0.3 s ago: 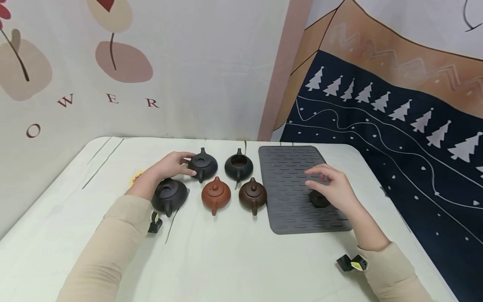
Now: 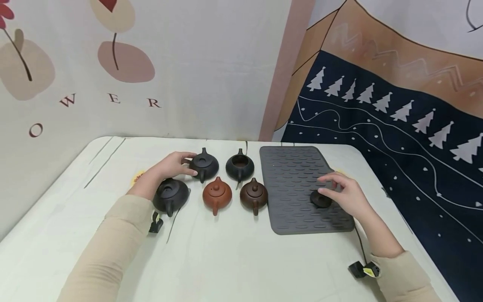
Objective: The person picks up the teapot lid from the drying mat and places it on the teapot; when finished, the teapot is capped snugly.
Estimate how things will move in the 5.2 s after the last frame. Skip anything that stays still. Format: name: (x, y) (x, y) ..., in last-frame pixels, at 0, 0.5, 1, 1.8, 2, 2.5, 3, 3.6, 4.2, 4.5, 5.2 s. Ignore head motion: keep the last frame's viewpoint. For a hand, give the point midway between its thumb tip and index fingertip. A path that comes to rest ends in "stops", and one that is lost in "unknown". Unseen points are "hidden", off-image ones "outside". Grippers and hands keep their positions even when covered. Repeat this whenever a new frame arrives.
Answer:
black round teapot lid: (321, 199) (321, 199) (321, 199) (320, 198) (320, 198) (320, 199) (320, 198) (310, 184) (287, 170) (275, 165) (256, 157)
left hand: (189, 164) (187, 161) (202, 154) (224, 159) (227, 161) stops
right hand: (312, 185) (318, 192) (317, 195) (315, 197) (315, 197) (315, 197) (315, 195) (306, 183) (283, 167) (271, 163) (251, 154)

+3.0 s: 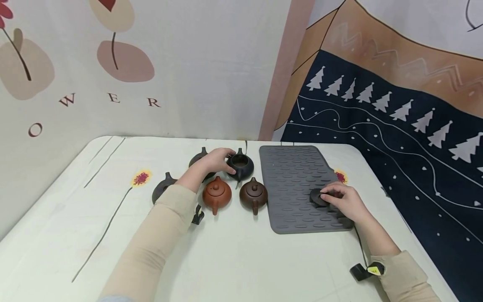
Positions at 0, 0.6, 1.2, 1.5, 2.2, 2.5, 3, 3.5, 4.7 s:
black round teapot lid: (320, 197) (310, 183) (287, 170) (275, 165) (256, 156) (249, 156) (242, 157) (239, 160) (240, 161)
right hand: (315, 195) (306, 182) (282, 167) (271, 162) (251, 154) (244, 153) (237, 154) (233, 156) (247, 150)

